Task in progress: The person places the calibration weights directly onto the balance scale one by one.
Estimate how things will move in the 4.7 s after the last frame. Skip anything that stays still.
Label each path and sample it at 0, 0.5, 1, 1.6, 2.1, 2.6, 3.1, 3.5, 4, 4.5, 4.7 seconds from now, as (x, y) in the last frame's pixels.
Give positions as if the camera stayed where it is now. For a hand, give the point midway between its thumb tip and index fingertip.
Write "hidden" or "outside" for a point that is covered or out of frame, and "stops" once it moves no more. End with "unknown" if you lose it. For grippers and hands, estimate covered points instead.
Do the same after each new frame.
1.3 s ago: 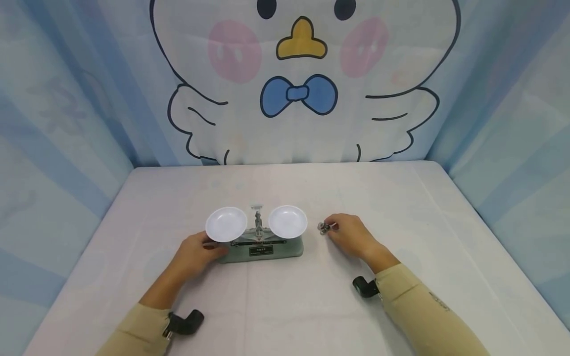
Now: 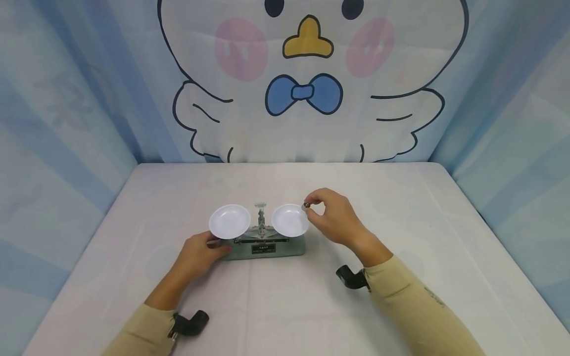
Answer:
medium steel calibration weight: (305, 206) (291, 210) (283, 215) stops
medium steel calibration weight: (323, 226) (323, 226) (323, 226) (323, 226) (323, 226) (322, 225) (321, 222) (320, 220) (315, 206) (296, 208) (293, 209)
right hand: (308, 206) (292, 212) (284, 216) (309, 201) (322, 217) (324, 220) (320, 219) (320, 218) (316, 204) (297, 208) (294, 210)

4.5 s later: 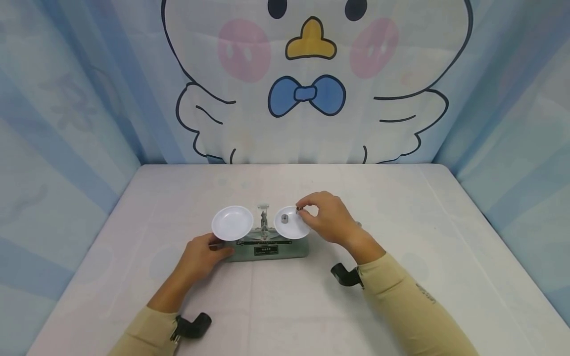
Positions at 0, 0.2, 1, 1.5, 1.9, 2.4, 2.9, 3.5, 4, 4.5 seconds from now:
small steel calibration weight: (328, 234) (328, 234) (328, 234) (328, 234) (328, 234) (327, 231) (326, 230) (310, 211) (299, 214) (297, 215)
right hand: (300, 209) (296, 211) (292, 212) (313, 205) (328, 221) (329, 230) (327, 228) (312, 212) (300, 215) (299, 215)

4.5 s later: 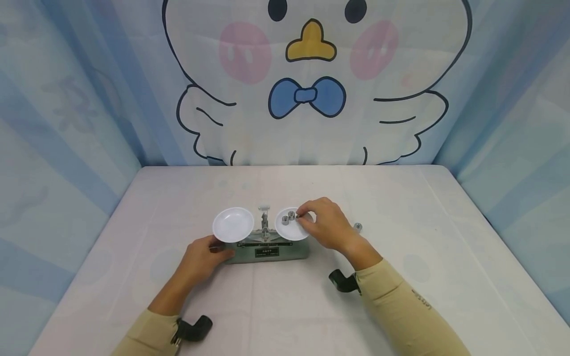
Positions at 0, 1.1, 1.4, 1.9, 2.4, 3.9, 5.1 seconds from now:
tiny steel calibration weight: hidden hidden (330, 224) (328, 221) (321, 211) (291, 219) (290, 221)
right hand: (299, 217) (329, 219) (330, 222) (329, 222) (322, 212) (293, 221) (301, 215)

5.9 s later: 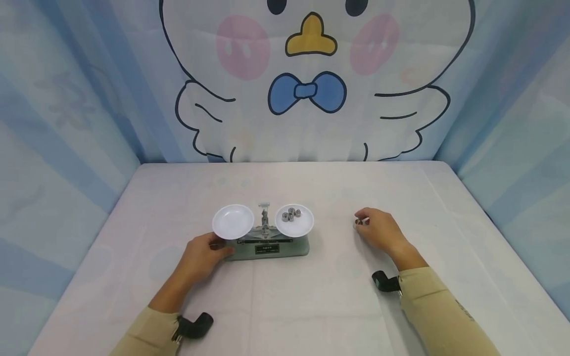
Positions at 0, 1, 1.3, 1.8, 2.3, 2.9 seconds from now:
large steel calibration weight: (360, 222) (310, 199) (280, 199) (242, 208) (232, 215) (232, 217)
right hand: (357, 219) (312, 198) (282, 198) (243, 208) (232, 213) (232, 213)

